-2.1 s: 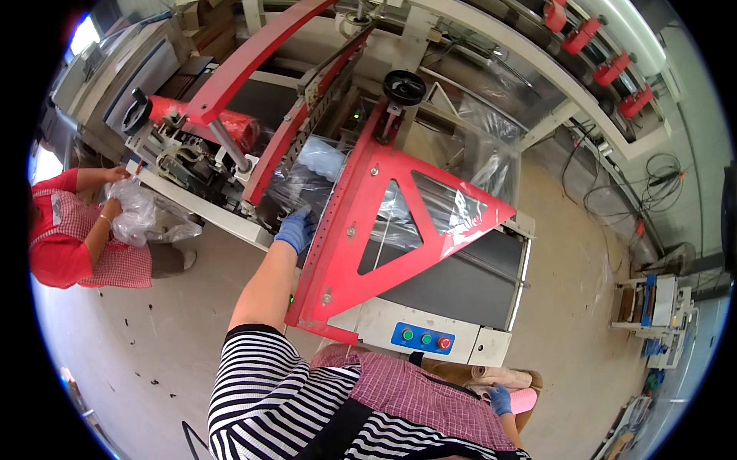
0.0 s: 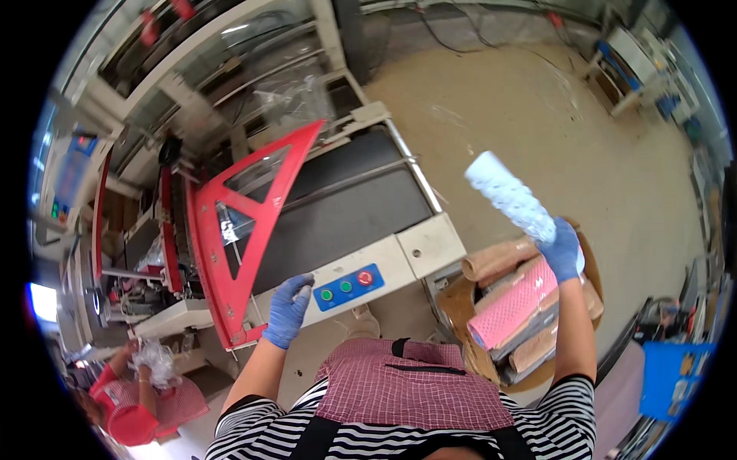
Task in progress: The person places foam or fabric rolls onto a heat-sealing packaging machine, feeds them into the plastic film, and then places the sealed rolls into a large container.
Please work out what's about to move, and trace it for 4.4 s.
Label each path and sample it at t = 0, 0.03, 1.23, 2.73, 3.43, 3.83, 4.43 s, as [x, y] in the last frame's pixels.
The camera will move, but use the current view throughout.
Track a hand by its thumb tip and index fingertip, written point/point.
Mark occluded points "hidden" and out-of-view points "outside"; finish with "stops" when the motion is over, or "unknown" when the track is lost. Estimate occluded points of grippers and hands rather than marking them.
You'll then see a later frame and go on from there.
pink perforated rolled mat: [514, 305] [514, 305] hidden [537, 292] [529, 189] [84, 208] [258, 106]
light blue textured rolled mat: [518, 205] [503, 197] [140, 261] stops
left hand: [308, 289]/[308, 277] [297, 289]/[298, 278] [220, 295]/[219, 287] [425, 283]/[429, 277] [488, 227]/[502, 189] [361, 223]/[416, 130] [330, 167]/[329, 125]
right hand: [541, 240]/[553, 220] [531, 228]/[540, 207] [400, 195]/[399, 169] [530, 297]/[531, 293] [566, 260]/[524, 210] [520, 245]/[441, 147] [444, 157]/[445, 103]

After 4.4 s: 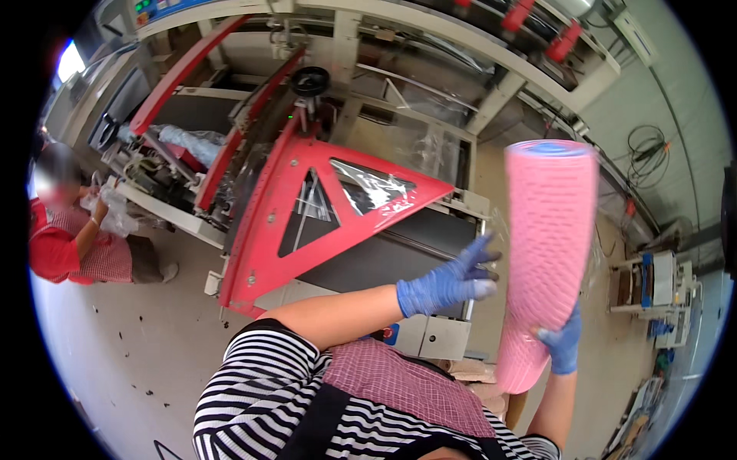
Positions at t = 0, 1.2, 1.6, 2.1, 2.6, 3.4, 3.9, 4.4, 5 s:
pink perforated rolled mat: [544, 264] [477, 246] [449, 229] [411, 209] [386, 198] [433, 228] [487, 269] [572, 305] [241, 352]
left hand: [494, 293]/[496, 240] [378, 230]/[379, 222] [378, 228]/[386, 223] [382, 230]/[386, 227] [384, 230]/[388, 226] [384, 235]/[384, 234] [384, 231]/[386, 227] [447, 314]/[455, 316] [325, 308]/[370, 306]
right hand: [540, 331]/[559, 288] [490, 264]/[494, 233] [465, 250]/[467, 216] [434, 238]/[437, 201] [430, 237]/[430, 203] [489, 273]/[493, 245] [540, 322]/[550, 291] [628, 351]/[636, 307] [425, 442]/[439, 407]

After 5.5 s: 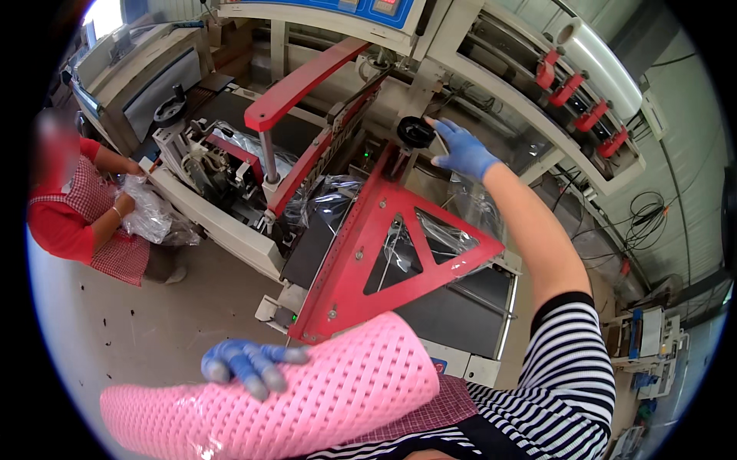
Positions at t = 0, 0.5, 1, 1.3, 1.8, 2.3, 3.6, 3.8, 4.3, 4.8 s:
pink perforated rolled mat: [276, 402] [268, 363] [280, 351] [281, 352] [280, 346] [280, 341] [271, 345] [240, 380] [208, 343] [500, 365]
black adjustment handwheel: [416, 132] [417, 133] [420, 134] [424, 136] [420, 134] [423, 134] [420, 129] [415, 121] [399, 115] [399, 115]
left hand: [222, 370]/[268, 396] [218, 351]/[257, 363] [223, 336]/[264, 351] [224, 334]/[261, 353] [227, 330]/[264, 347] [234, 328]/[263, 343] [222, 329]/[259, 339] [234, 351]/[277, 358] [352, 361]/[410, 300] [532, 337]/[511, 344]
right hand: [438, 160]/[432, 121] [400, 123]/[411, 120] [408, 144]/[400, 114] [400, 128]/[419, 130] [409, 142]/[404, 120] [408, 142]/[415, 119] [412, 140]/[405, 116] [402, 123]/[403, 110] [436, 375]/[390, 319] [625, 327]/[610, 308]

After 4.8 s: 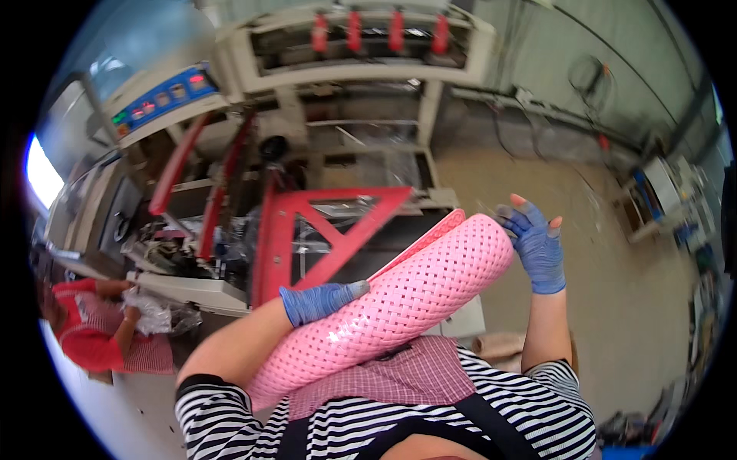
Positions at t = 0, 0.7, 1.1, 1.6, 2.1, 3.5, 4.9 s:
pink perforated rolled mat: [374, 313] [375, 273] [404, 259] [455, 243] [434, 228] [352, 217] [338, 214]
left hand: [379, 278]/[395, 288] [341, 304]/[345, 314] [394, 279]/[409, 273] [333, 241]/[337, 234] [333, 239]/[339, 232] [333, 240]/[344, 236] [281, 261]/[281, 246]
right hand: [544, 212]/[516, 200] [421, 302]/[395, 275] [417, 307]/[434, 269] [473, 258]/[475, 235] [453, 232]/[441, 214] [384, 234]/[373, 211] [387, 231]/[374, 215]

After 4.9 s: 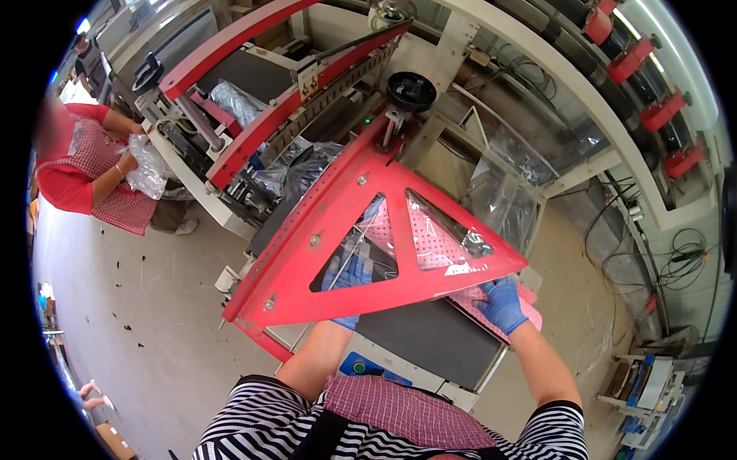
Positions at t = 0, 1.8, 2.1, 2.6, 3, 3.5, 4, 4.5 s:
pink perforated rolled mat: [447, 253] [417, 240] [446, 257] [473, 289] [506, 324] [586, 399] outside [168, 411]
left hand: [334, 260]/[349, 242] [335, 259]/[349, 243] [334, 260]/[347, 245] [408, 299]/[414, 281] [415, 295]/[415, 282] [440, 348]/[452, 341] outside/[444, 448] [179, 392]/[184, 403]
right hand: [476, 304]/[478, 276] [474, 313]/[494, 275] [504, 336]/[520, 308] [524, 358]/[540, 336] [553, 389]/[568, 369] [617, 453]/[640, 427] unknown

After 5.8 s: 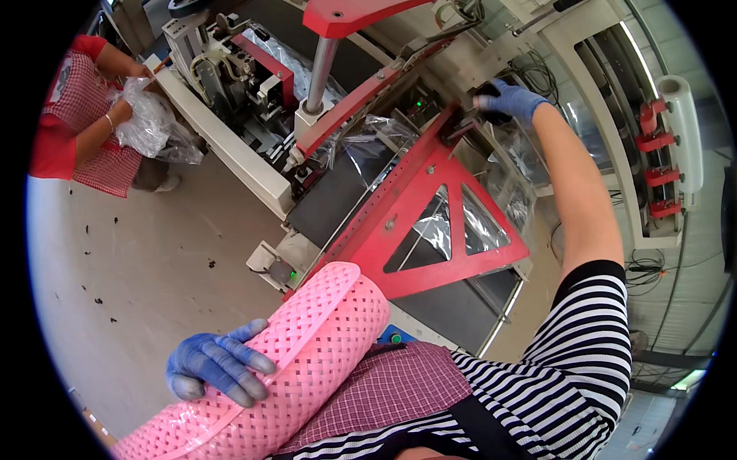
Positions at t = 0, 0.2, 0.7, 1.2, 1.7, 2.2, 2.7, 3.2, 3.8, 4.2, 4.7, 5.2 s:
pink perforated rolled mat: [271, 374] [271, 372] [271, 374] [271, 367] [270, 369] [279, 400] [534, 268] [509, 356] [514, 308] [482, 283] [470, 258] [457, 245]
left hand: [198, 390]/[252, 404] [198, 386]/[250, 401] [201, 386]/[252, 400] [194, 374]/[245, 394] [191, 369]/[241, 391] [229, 358]/[285, 401] [587, 317]/[590, 302] [505, 330]/[501, 329] [494, 289]/[483, 293] [460, 255]/[461, 261] [458, 263]/[459, 272] [461, 268]/[462, 277]
right hand: [474, 98]/[490, 88] [478, 100]/[487, 87] [475, 99]/[497, 93] [484, 106]/[493, 96] [479, 94]/[496, 105] [427, 351]/[408, 318] [542, 372]/[538, 355] [534, 414]/[531, 408] [550, 348]/[548, 346] [539, 324]/[537, 323] [531, 303]/[527, 301] [523, 295]/[521, 295]

